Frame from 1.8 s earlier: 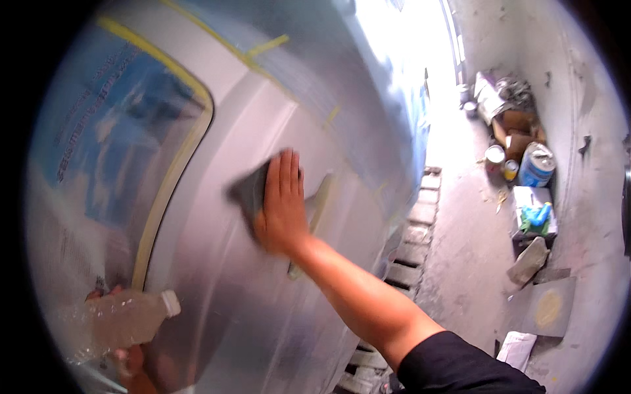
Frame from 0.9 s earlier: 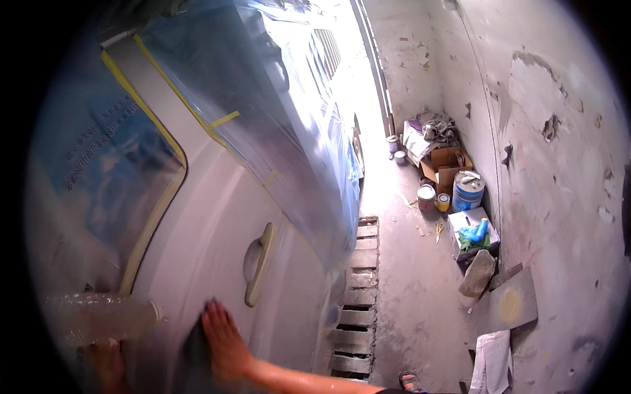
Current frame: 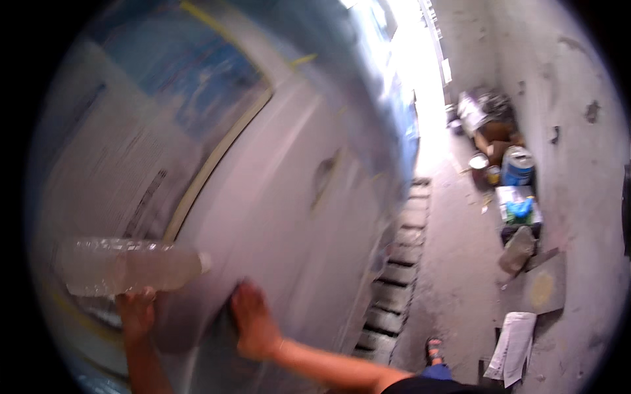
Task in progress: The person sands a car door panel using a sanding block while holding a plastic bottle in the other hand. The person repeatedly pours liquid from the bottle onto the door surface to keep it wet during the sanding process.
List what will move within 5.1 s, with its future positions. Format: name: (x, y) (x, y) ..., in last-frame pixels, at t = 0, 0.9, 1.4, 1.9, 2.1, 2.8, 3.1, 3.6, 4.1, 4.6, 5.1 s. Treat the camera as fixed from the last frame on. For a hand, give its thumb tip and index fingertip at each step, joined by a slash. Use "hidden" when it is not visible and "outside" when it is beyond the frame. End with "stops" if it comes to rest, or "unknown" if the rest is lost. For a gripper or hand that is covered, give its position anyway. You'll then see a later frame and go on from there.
clear plastic water bottle: (130, 267) (116, 287) (120, 288) (119, 288) (119, 287) (118, 286) (119, 277) (115, 347) (138, 392) outside outside
dark sandpaper sanding block with yellow backing: (234, 313) (238, 267) (261, 224) (258, 263) (261, 257) (240, 333) (249, 270) (223, 347) (258, 361) (260, 372) (268, 364)
left hand: (145, 283)/(127, 256) (122, 308)/(106, 258) (121, 312)/(102, 263) unknown
right hand: (239, 310)/(237, 274) (248, 282)/(253, 240) (260, 257)/(274, 216) (265, 277)/(275, 242) (267, 270)/(284, 234) (247, 322)/(250, 293) (249, 283)/(260, 252) (239, 348)/(223, 328) (267, 351)/(235, 357) (265, 360)/(243, 369) (271, 353)/(253, 362)

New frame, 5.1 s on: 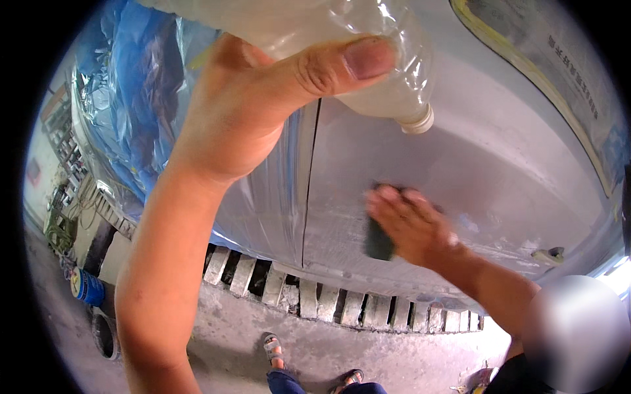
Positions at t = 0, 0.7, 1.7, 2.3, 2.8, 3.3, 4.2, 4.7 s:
clear plastic water bottle: (315, 41) (327, 47) outside outside outside (332, 76) (416, 332) (435, 370)
dark sandpaper sanding block with yellow backing: (381, 229) (418, 238) (353, 190) (428, 199) (513, 213) (510, 257) (432, 378) outside
left hand: (386, 77)/(367, 5) (313, 56)/(307, 24) (329, 31)/outside outside outside (310, 123)/(311, 71) (426, 358)/(424, 316) (440, 392)/(443, 356)
right hand: (397, 231)/(381, 208) (418, 240)/(405, 214) (385, 196)/(363, 160) (423, 206)/(426, 161) (515, 231)/(525, 204) (512, 296)/(520, 259) (452, 370)/(433, 360) outside/(425, 381)

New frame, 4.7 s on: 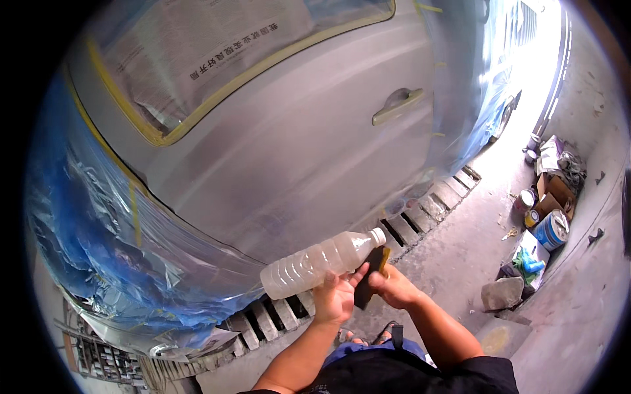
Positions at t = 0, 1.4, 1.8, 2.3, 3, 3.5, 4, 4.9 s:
clear plastic water bottle: (320, 263) (142, 140) (156, 126) (162, 116) (168, 118) (165, 129) (223, 215) (274, 173)
dark sandpaper sanding block with yellow backing: (371, 277) (232, 188) (205, 211) (248, 158) (235, 197) (246, 187) (306, 219) (297, 185)
left hand: (328, 273)/(332, 250) (160, 167)/(157, 132) (167, 151)/(164, 115) (173, 140)/(169, 104) (186, 143)/(179, 111) (186, 153)/(174, 112) (224, 200)/(224, 176) (218, 216)/(214, 181)
right hand: (367, 276)/(356, 271) (231, 195)/(244, 168) (208, 205)/(213, 180) (242, 165)/(263, 139) (235, 196)/(247, 170) (243, 190)/(267, 169) (295, 211)/(304, 194) (314, 184)/(285, 156)

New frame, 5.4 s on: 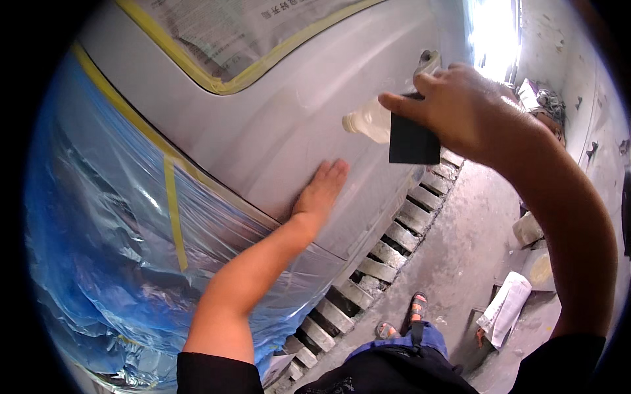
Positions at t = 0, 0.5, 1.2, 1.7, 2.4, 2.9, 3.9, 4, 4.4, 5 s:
clear plastic water bottle: (380, 120) (380, 112) (401, 93) (370, 123) (447, 51) (446, 65) (464, 27) (467, 29) (477, 31) (466, 30)
dark sandpaper sanding block with yellow backing: (414, 135) (411, 126) (434, 99) (404, 131) (467, 64) (462, 75) (475, 37) (480, 40) (487, 41) (476, 39)
left hand: (333, 201)/(344, 173) (301, 209)/(302, 161) (331, 183)/(337, 141) (321, 210)/(330, 178) (390, 112)/(393, 80) (379, 138)/(389, 112) (420, 55)/(422, 36) (425, 51)/(427, 33) (429, 53)/(428, 35) (427, 59)/(431, 51)
right hand: (438, 122)/(396, 98) (436, 112)/(399, 88) (448, 88)/(412, 68) (426, 110)/(384, 94) (481, 56)/(458, 39) (480, 71)/(458, 55) (488, 36)/(473, 25) (491, 38)/(475, 26) (496, 42)/(480, 27) (484, 37)/(469, 27)

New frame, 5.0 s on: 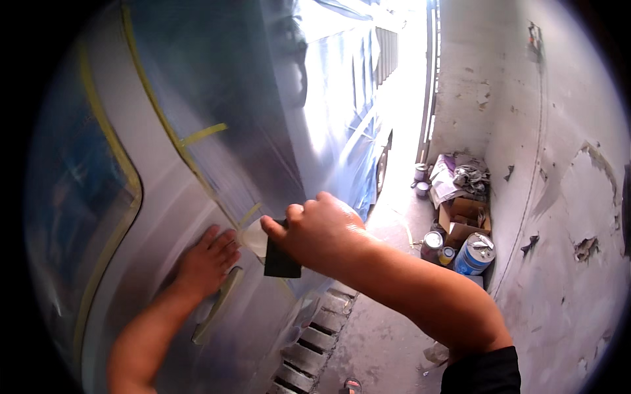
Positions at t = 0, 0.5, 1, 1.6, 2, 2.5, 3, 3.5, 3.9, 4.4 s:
clear plastic water bottle: (259, 238) (266, 237) (284, 238) (302, 246) (328, 272) (289, 242) (231, 202) (261, 204) (295, 237) (244, 207)
dark sandpaper sanding block with yellow backing: (282, 255) (292, 249) (308, 251) (324, 259) (350, 280) (320, 255) (264, 212) (297, 216) (328, 246) (285, 221)
left hand: (226, 275)/(237, 250) (232, 283)/(235, 242) (226, 266)/(227, 220) (228, 277)/(224, 230) unknown
right hand: (302, 241)/(273, 220) (313, 236)/(283, 218) (328, 242)/(302, 221) (344, 246)/(314, 229) (366, 271)/(342, 255) (337, 241)/(302, 220) (288, 189)/(244, 174) (321, 201)/(276, 180) (344, 238)/(305, 216) (309, 205)/(254, 184)

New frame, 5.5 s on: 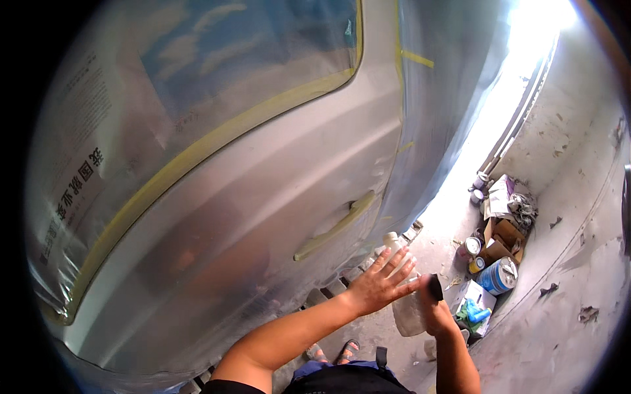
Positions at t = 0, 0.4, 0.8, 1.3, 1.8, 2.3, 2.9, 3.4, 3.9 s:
clear plastic water bottle: (407, 295) (365, 224) (270, 145) (302, 58) (288, 71) (294, 62) (285, 64) (294, 67) (303, 67)
dark sandpaper sanding block with yellow backing: (435, 289) (446, 262) (434, 240) (378, 176) (336, 178) (357, 153) (359, 144) (349, 163) (352, 163)
left hand: (403, 287)/(430, 277) (394, 258)/(397, 230) (320, 176)/(287, 130) (336, 94)/(305, 55) (319, 105)/(280, 59) (330, 103)/(299, 56) (315, 95)/(287, 53) (327, 101)/(289, 55) (340, 100)/(298, 50)
right hand: (426, 284)/(417, 280) (456, 260)/(444, 247) (435, 239)/(427, 226) (389, 184)/(391, 148) (347, 186)/(354, 148) (358, 167)/(372, 132) (364, 154)/(380, 124) (353, 175)/(368, 140) (359, 174)/(373, 136)

